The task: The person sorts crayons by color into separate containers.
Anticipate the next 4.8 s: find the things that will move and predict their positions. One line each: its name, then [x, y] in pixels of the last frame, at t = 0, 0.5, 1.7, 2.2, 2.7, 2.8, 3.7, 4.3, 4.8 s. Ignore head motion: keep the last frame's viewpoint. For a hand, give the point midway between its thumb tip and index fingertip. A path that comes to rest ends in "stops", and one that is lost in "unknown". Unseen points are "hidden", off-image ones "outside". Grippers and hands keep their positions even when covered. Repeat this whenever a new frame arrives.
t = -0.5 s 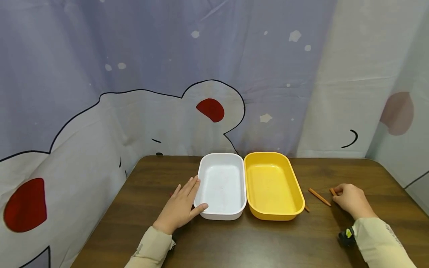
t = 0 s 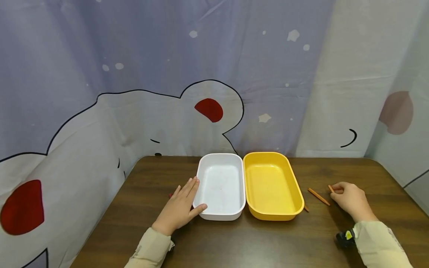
orange crayon: [332, 191] [322, 192] [271, 187] [259, 197] stops
orange crayon: [319, 197] [319, 197] [319, 197] [319, 197] [319, 197] [319, 197] [315, 193] stops
right hand: [328, 190] [317, 184] [266, 181] [259, 185] [268, 179] [272, 178] [307, 178] [308, 188] [309, 191]

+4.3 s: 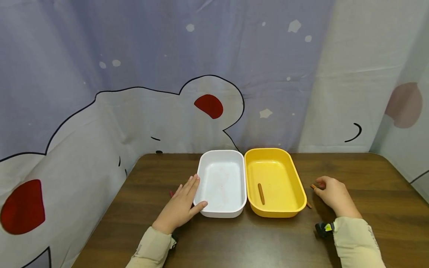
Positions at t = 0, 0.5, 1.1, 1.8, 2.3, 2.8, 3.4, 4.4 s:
orange crayon: [314, 188] [316, 189] [318, 188] [306, 181] [288, 185] [268, 195] stops
right hand: [311, 185] [312, 188] [310, 181] [298, 172] [282, 177] [277, 179] [288, 173] [298, 187]

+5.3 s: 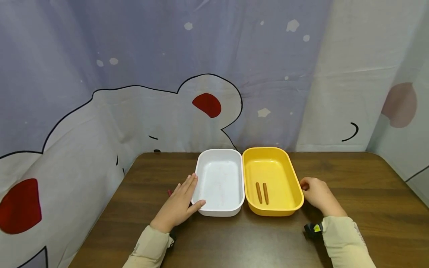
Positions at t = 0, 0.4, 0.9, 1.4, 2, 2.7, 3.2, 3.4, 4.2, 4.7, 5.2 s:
orange crayon: [304, 188] [306, 183] [309, 182] [297, 182] [284, 194] stops
right hand: [296, 188] [301, 183] [299, 174] [290, 174] [288, 174] [288, 177] [283, 183] stops

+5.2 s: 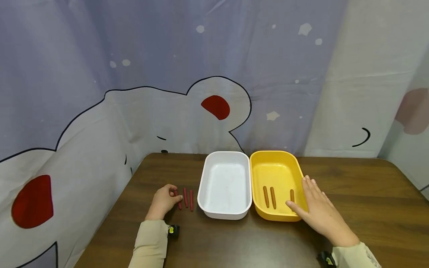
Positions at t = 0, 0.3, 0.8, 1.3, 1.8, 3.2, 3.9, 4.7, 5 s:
red crayon: [178, 200] [175, 199] [172, 194] [178, 191] [191, 189] [242, 195] stops
left hand: [177, 191] [176, 193] [173, 192] [179, 186] [191, 181] [226, 180] [195, 172] [184, 188] [184, 190]

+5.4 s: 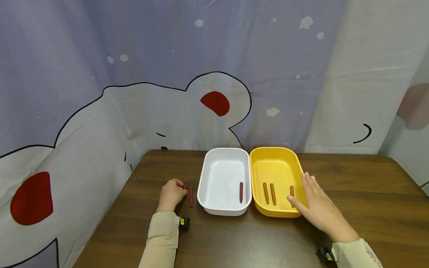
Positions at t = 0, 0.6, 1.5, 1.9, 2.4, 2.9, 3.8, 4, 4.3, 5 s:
red crayon: [184, 190] [181, 189] [202, 182] [218, 184] [237, 193] stops
left hand: [182, 188] [181, 181] [202, 174] [217, 177] [219, 177] [202, 170] [187, 186] [187, 189] [190, 194] [188, 191]

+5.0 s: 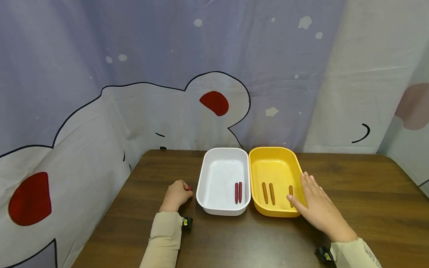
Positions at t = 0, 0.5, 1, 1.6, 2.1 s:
red crayon: [189, 190] [184, 190] [191, 183] [209, 182] [216, 186]
left hand: [187, 191] [184, 184] [190, 174] [206, 174] [214, 178]

